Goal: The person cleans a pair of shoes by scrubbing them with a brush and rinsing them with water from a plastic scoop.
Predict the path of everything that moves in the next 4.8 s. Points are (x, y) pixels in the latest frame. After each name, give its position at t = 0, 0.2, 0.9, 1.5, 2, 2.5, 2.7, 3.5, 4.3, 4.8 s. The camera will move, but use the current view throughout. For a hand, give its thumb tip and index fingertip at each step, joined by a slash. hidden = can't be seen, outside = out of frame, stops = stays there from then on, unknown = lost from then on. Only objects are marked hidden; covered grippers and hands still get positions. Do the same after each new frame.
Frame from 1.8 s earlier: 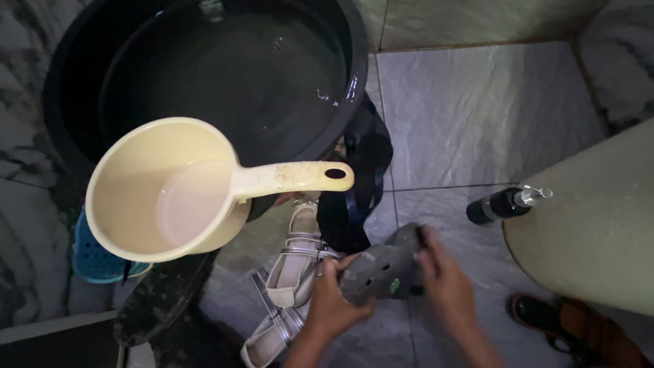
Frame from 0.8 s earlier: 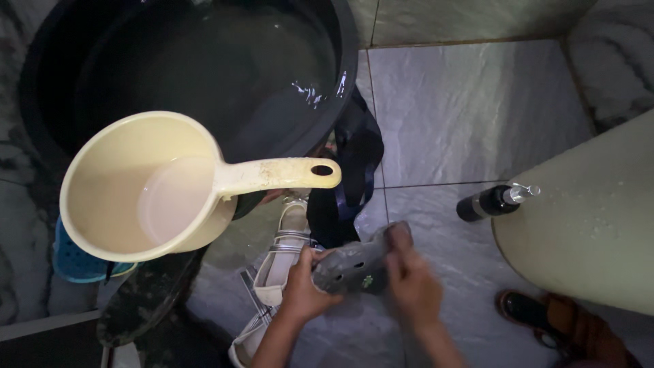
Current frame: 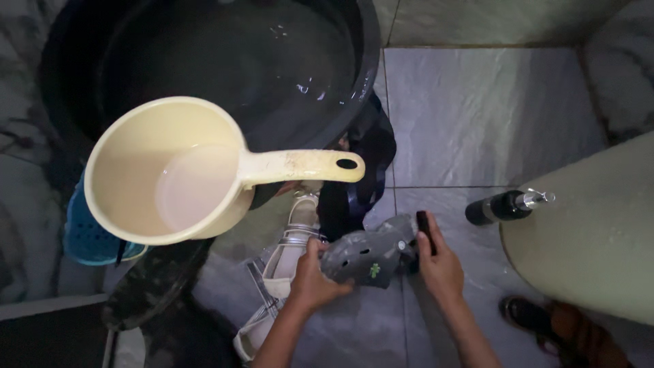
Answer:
gray clog shoe: (370, 255) (366, 261) (404, 247) (423, 235) (432, 264) (400, 250) (393, 242) (401, 258) (389, 257) (405, 268)
black scrub brush: (425, 231) (402, 236) (506, 215) (454, 245) (453, 268) (440, 228) (408, 247) (447, 241) (445, 227) (462, 249)
left hand: (353, 284)/(329, 249) (353, 288)/(331, 251) (375, 299)/(351, 236) (443, 251)/(427, 210) (442, 267)/(440, 226) (382, 256)/(370, 229) (378, 263)/(371, 232) (378, 267)/(364, 249) (355, 270)/(348, 245) (389, 305)/(370, 240)
right hand: (417, 239)/(428, 211) (403, 253)/(405, 225) (456, 233)/(472, 204) (436, 271)/(464, 211) (432, 282)/(439, 244) (434, 252)/(442, 215) (400, 253)/(410, 219) (430, 246)/(441, 217) (436, 231)/(445, 209) (469, 249)/(471, 232)

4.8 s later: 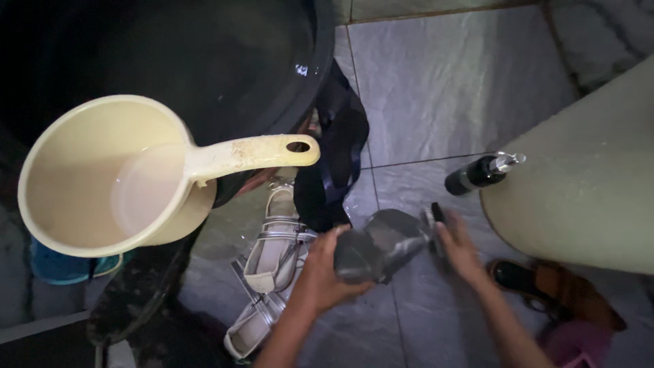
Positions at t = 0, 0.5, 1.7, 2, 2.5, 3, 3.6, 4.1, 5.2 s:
gray clog shoe: (380, 246) (376, 260) (380, 259) (376, 258) (390, 260) (387, 256) (365, 236) (364, 228) (370, 220)
black scrub brush: (436, 225) (414, 223) (439, 255) (433, 246) (406, 297) (428, 282) (368, 216) (369, 214) (381, 213)
left hand: (368, 285)/(345, 223) (366, 302)/(359, 245) (350, 306)/(349, 261) (352, 308)/(351, 260) (359, 303)/(362, 260) (356, 295)/(367, 259) (363, 282)/(340, 213) (357, 270)/(338, 209) (358, 253)/(361, 243)
right hand: (443, 224)/(444, 208) (401, 230)/(410, 206) (436, 260)/(441, 240) (425, 258)/(437, 233) (397, 297)/(403, 260) (435, 300)/(430, 266) (378, 235)/(377, 208) (375, 234)/(374, 205) (396, 224)/(395, 192)

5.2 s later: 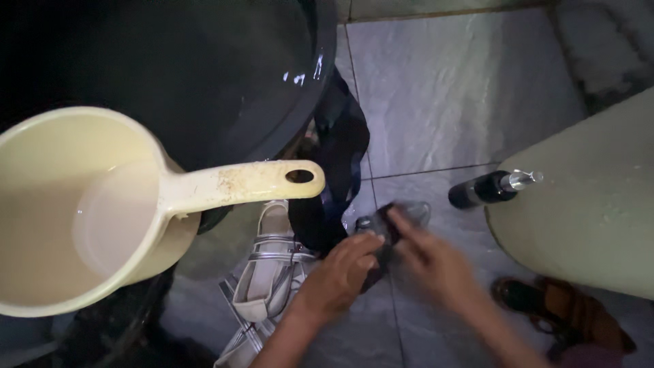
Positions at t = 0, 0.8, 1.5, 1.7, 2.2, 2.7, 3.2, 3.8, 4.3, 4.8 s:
gray clog shoe: (380, 233) (371, 221) (370, 220) (374, 217) (410, 272) (391, 229) (362, 244) (328, 259) (330, 262) (321, 273)
black scrub brush: (390, 223) (381, 214) (403, 219) (426, 174) (450, 215) (447, 228) (411, 226) (393, 236) stops
cream plastic water scoop: (94, 210) (94, 210) (94, 210) (94, 210) (94, 210) (94, 210) (94, 210) (75, 184) (213, 209) (189, 137)
left hand: (367, 268)/(370, 258) (370, 271)/(338, 209) (370, 260)/(333, 212) (366, 260)/(333, 210) (374, 277)/(402, 210) (405, 323)/(388, 239) (339, 304)/(323, 223) (300, 319)/(289, 233) (304, 315)/(289, 231) (292, 332)/(281, 238)
right hand: (408, 236)/(407, 201) (385, 240)/(390, 210) (405, 232)/(408, 202) (432, 181)/(434, 160) (434, 244)/(429, 219) (416, 218)/(422, 230) (416, 214)/(442, 199) (222, 182)/(253, 187) (368, 204)/(380, 186) (348, 173)/(356, 143)

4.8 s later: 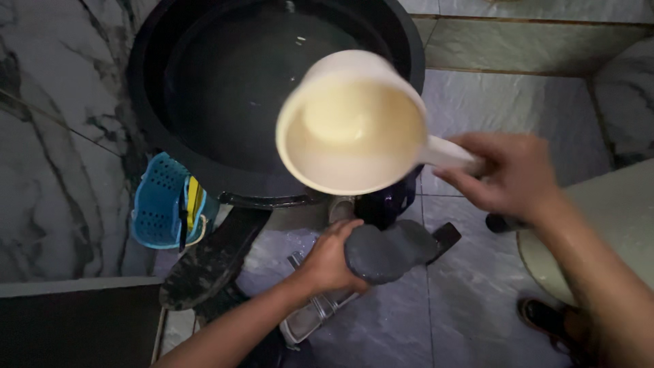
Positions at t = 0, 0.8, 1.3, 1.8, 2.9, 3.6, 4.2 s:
gray clog shoe: (390, 251) (404, 263) (437, 256) (440, 264) (427, 273) (429, 258) (429, 254)
black scrub brush: (443, 239) (443, 239) (486, 223) (444, 243) (428, 237) (457, 243) (446, 259)
cream plastic water scoop: (360, 131) (291, 139) stops
left hand: (364, 292)/(360, 222) (375, 312)/(375, 239) (430, 312)/(421, 242) (442, 319)/(422, 244) (421, 316)/(416, 249) (419, 313)/(405, 242) (423, 307)/(405, 237)
right hand: (442, 170)/(448, 152) (465, 183)/(480, 189) (477, 234)/(501, 215) (454, 245)/(456, 232) (431, 248)/(422, 227) (458, 243)/(456, 231) (450, 253)/(458, 235)

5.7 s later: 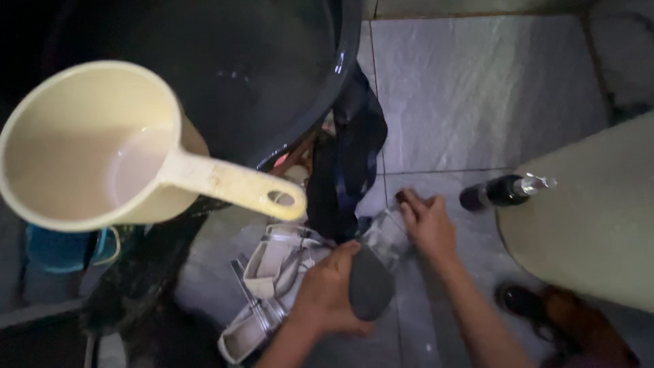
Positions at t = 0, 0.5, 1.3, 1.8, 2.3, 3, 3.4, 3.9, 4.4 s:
gray clog shoe: (378, 261) (420, 223) (412, 235) (424, 250) (436, 252) (396, 267) (360, 275) (382, 248) (380, 248)
black scrub brush: (407, 204) (478, 215) (439, 241) (464, 214) (473, 264) (473, 211) (392, 247) (374, 268) (409, 260)
left hand: (366, 327)/(350, 247) (406, 315)/(397, 262) (427, 264)/(424, 192) (421, 288)/(432, 218) (441, 285)/(438, 193) (385, 305)/(400, 223) (348, 308)/(351, 247) (349, 290)/(354, 251) (368, 275)/(371, 245)
right hand: (402, 214)/(403, 197) (437, 225)/(451, 216) (439, 244)/(453, 204) (452, 223)/(458, 191) (448, 271)/(444, 222) (463, 226)/(457, 196) (390, 253)/(391, 224) (383, 270)/(380, 235) (399, 289)/(389, 251)

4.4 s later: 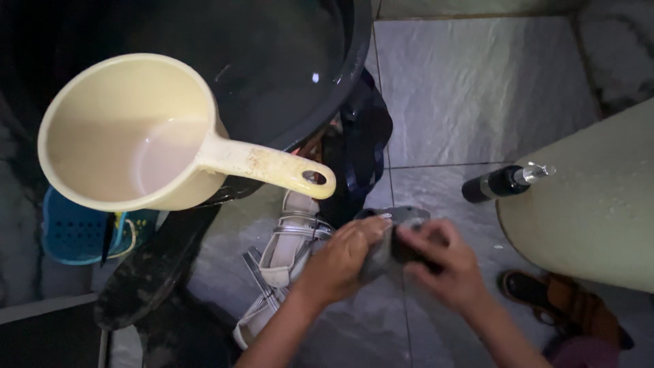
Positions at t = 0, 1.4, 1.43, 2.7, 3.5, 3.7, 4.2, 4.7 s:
gray clog shoe: (386, 237) (370, 223) (372, 220) (393, 241) (376, 213) (378, 217) (395, 206) (408, 217)
black scrub brush: (414, 249) (406, 219) (416, 217) (433, 205) (432, 225) (416, 189) (445, 206) (457, 214)
left hand: (374, 263)/(378, 234) (370, 248)/(335, 209) (371, 249)/(334, 211) (359, 267)/(365, 247) (374, 262)/(375, 255) (372, 273)/(369, 266) (399, 276)/(412, 265) (416, 268)/(402, 217)
right hand: (404, 277)/(394, 240) (399, 239)/(405, 210) (410, 230)/(416, 202) (423, 212)/(428, 191) (429, 228)/(427, 208) (416, 193)/(417, 183) (457, 200)/(446, 203) (452, 216)/(453, 196)

